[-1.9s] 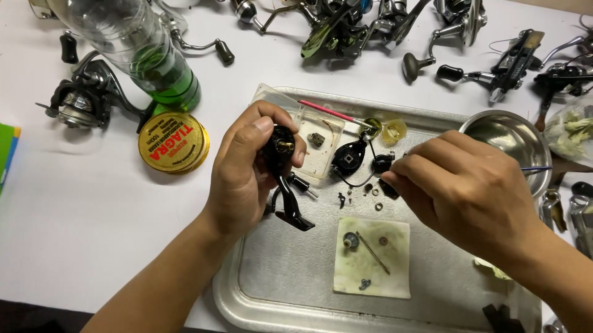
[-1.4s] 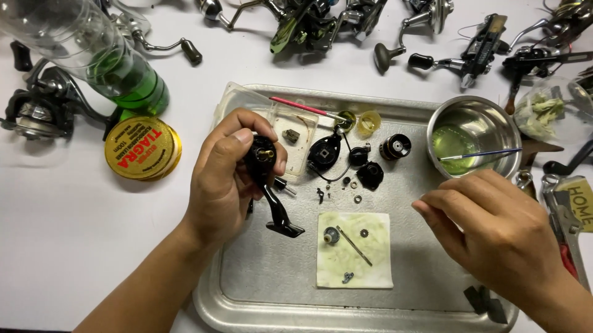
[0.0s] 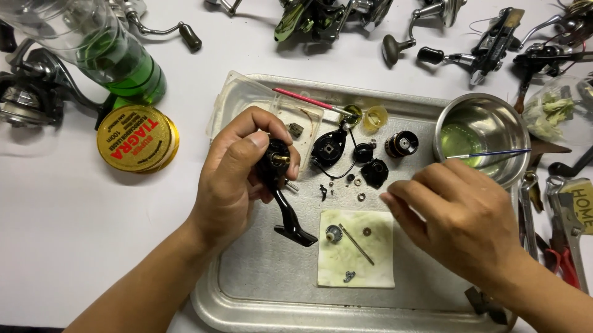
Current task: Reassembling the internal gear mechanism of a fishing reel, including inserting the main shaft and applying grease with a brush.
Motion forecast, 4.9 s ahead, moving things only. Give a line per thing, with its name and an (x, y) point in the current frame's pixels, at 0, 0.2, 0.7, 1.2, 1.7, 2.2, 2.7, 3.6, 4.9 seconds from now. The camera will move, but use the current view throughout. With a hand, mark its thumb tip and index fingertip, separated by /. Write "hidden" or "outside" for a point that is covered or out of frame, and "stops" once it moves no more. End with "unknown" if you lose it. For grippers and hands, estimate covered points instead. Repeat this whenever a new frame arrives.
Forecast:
black fishing reel body: (278, 185) (280, 184) (277, 189) (283, 189) (290, 198) (303, 220) (297, 210) (293, 201) (299, 203)
left hand: (263, 137)/(283, 142) (265, 139)/(285, 145) (260, 141)/(281, 146) (271, 146)/(290, 151) (280, 158)/(295, 160) (302, 184)/(310, 188) (296, 173)/(305, 179) (293, 165)/(299, 171) (296, 166)/(305, 169)
right hand: (382, 192)/(401, 195) (396, 190)/(410, 192) (344, 181)/(346, 185) (352, 171)/(350, 181) (370, 224)/(384, 242) (387, 260)/(407, 261) outside outside (576, 292)/(571, 299)

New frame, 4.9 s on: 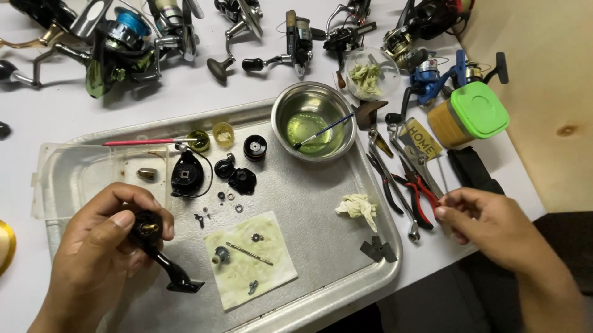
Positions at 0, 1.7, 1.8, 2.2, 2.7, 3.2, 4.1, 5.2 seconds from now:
black fishing reel body: (155, 248) (119, 252) (111, 258) (90, 279) (21, 269) (31, 287) (141, 280) (150, 285)
long thin screwdriver with red handle: (444, 183) hidden hidden (192, 192) (192, 194) (194, 214) (239, 169) (253, 156)
tiny metal screw: (208, 216) (208, 216) (208, 216) (208, 216) (208, 216) (213, 217) (224, 217) hidden
left hand: (130, 215)/(153, 213) (99, 217)/(127, 210) (85, 225)/(122, 216) (59, 245)/(106, 232) outside outside/(29, 239) (182, 252)/(189, 233) (174, 228)/(187, 224)

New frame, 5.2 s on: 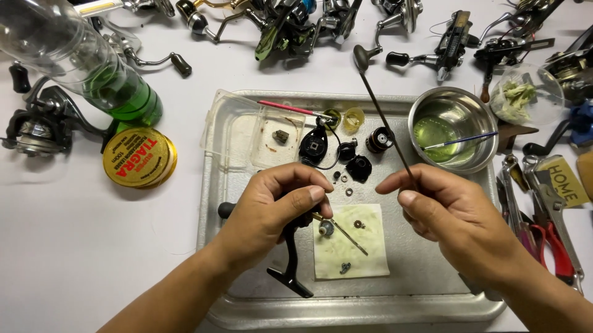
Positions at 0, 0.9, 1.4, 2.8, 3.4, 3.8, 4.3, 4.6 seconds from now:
black fishing reel body: (291, 233) (302, 220) (297, 215) (292, 230) stops
long thin screwdriver with red handle: (397, 148) (382, 184) (360, 201) (420, 202) (416, 218) stops
tiny metal screw: hidden hidden (344, 200) (331, 190) stops
left hand: (322, 192)/(330, 191) (342, 210)/(338, 220) (336, 201)/(338, 206) (324, 189)/(328, 194) (326, 190)/(330, 193) (325, 187)/(327, 192) stops
right hand: (403, 195)/(379, 193) (373, 212)/(370, 208) (367, 230)/(369, 223) (456, 216)/(444, 197) (454, 228)/(452, 212) (447, 235)/(444, 209) (443, 232)/(448, 213) (445, 235)/(448, 213)

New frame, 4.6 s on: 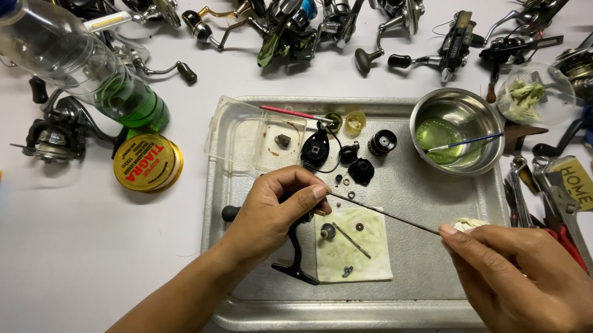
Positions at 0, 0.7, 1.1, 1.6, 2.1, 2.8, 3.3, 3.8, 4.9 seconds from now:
tiny metal screw: (329, 192) (329, 193) (326, 191) (321, 197) (318, 206) hidden hidden hidden hidden
left hand: (324, 190)/(325, 196) (325, 189)/(323, 197) (322, 188)/(322, 196) (317, 181)/(324, 190) (312, 175)/(324, 193) (315, 179)/(328, 187) (314, 180)/(321, 184) (316, 182)/(321, 195) (318, 186)/(320, 199)
right hand: (445, 239)/(447, 217) (449, 241)/(449, 220) (444, 241)/(457, 234) (454, 232)/(452, 223) (453, 235)/(450, 226) (449, 239)/(449, 229) (448, 256)/(458, 232) (458, 243)/(445, 234) (455, 245)/(451, 247)

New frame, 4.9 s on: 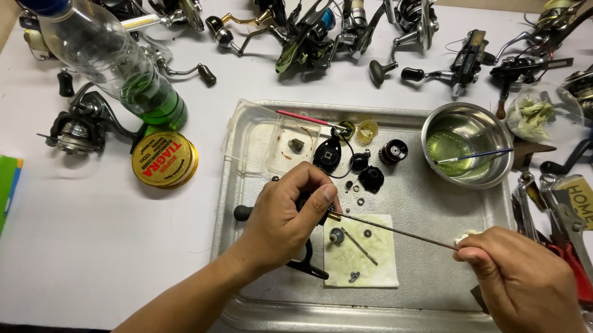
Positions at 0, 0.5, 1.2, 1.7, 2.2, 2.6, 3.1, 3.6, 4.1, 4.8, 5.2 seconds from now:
black fishing reel body: (310, 227) (310, 225) (309, 225) (301, 219) (304, 219) (308, 218) (302, 207) (308, 214) (322, 203) (355, 207) (356, 211)
long thin screwdriver with red handle: (423, 239) (421, 240) (419, 245) (407, 249) (399, 256) (397, 254) (411, 269) (395, 287) (398, 289) (401, 284) (401, 284)
left hand: (336, 190)/(335, 203) (334, 188)/(334, 203) (333, 189)/(330, 205) (331, 190)/(325, 207) (336, 200)/(327, 214) (336, 205)/(322, 218) (307, 167)/(313, 181) (316, 176)/(322, 183) (315, 175)/(320, 173) (345, 216)/(340, 187) (356, 240)/(351, 200)
right hand: (465, 255)/(460, 257) (467, 254)/(452, 257) (457, 256)/(452, 273) (438, 263)/(424, 259) (425, 272)/(410, 261) (422, 273)/(411, 248) (443, 278)/(426, 265) (421, 281)/(420, 278) (417, 280)/(421, 273) (396, 215)/(391, 194) (397, 216)/(400, 198)

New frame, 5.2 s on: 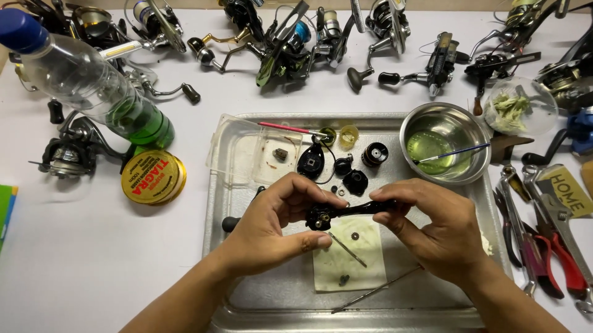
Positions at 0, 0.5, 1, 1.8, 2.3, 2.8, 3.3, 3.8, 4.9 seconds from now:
black fishing reel body: (334, 214) (318, 202) (280, 177) (257, 169) (296, 189) (325, 225) (329, 241) (329, 241) (331, 232)
small black pawl lever: (313, 205) (313, 205) (313, 205) (329, 226) (344, 245) (382, 232) (352, 237) (348, 238) (354, 219)
left hand: (332, 241)/(326, 204) (320, 216)/(311, 188) (278, 188)/(267, 161) (254, 180)/(238, 155) (298, 203)/(286, 176) (327, 241)/(326, 212) (337, 262)/(340, 230) (339, 266)/(341, 231) (332, 250)/(318, 216)
right hand: (375, 216)/(376, 198) (377, 210)/(397, 209) (380, 205)/(385, 210) (310, 211)/(319, 216) (360, 255)/(357, 253) (395, 233)/(388, 225) (362, 250)/(359, 237) (359, 247)/(350, 235) (365, 229)/(368, 225)

